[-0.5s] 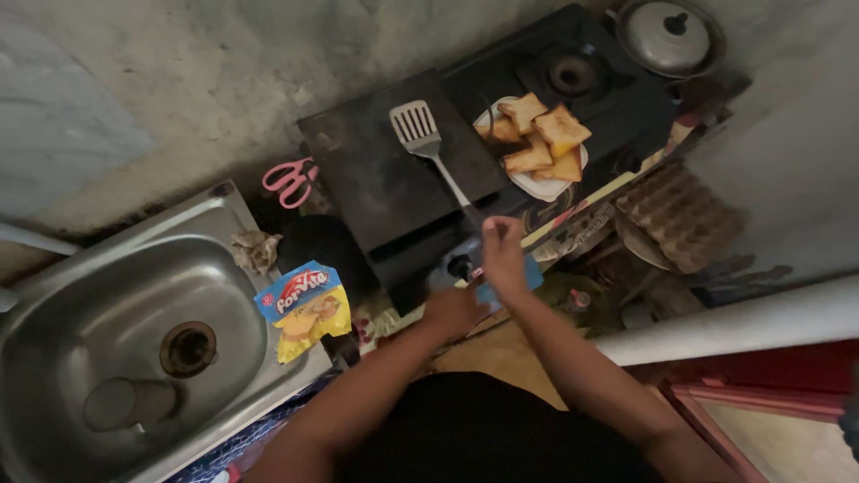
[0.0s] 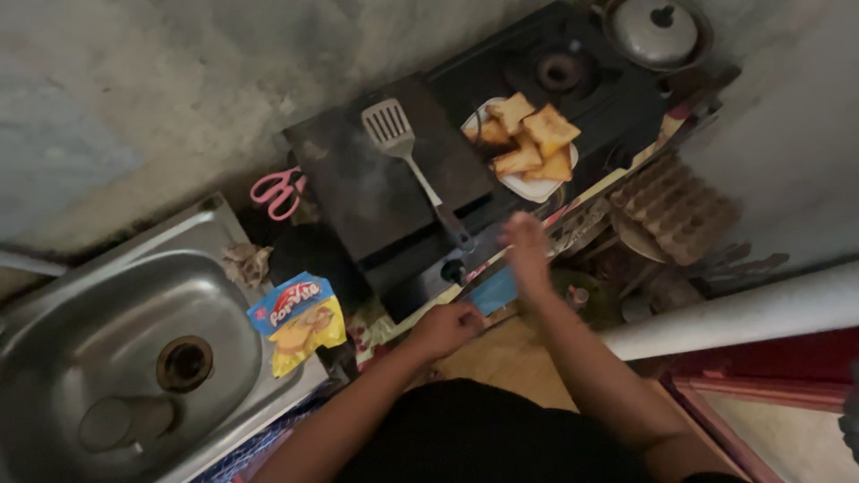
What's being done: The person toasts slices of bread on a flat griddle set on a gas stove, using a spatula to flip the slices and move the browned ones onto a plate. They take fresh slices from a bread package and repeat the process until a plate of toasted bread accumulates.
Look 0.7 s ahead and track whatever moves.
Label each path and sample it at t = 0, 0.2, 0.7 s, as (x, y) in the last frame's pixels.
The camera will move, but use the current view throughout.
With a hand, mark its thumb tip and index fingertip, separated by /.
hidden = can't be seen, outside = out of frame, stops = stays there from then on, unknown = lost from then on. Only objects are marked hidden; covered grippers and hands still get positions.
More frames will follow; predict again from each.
white plate of toast: (523, 148) (523, 148) (545, 144)
left hand: (485, 329)/(483, 322) (493, 335)/(494, 330) (493, 345)/(492, 343)
right hand: (518, 217)/(515, 217) (561, 191)/(555, 195) (560, 187)/(562, 177)

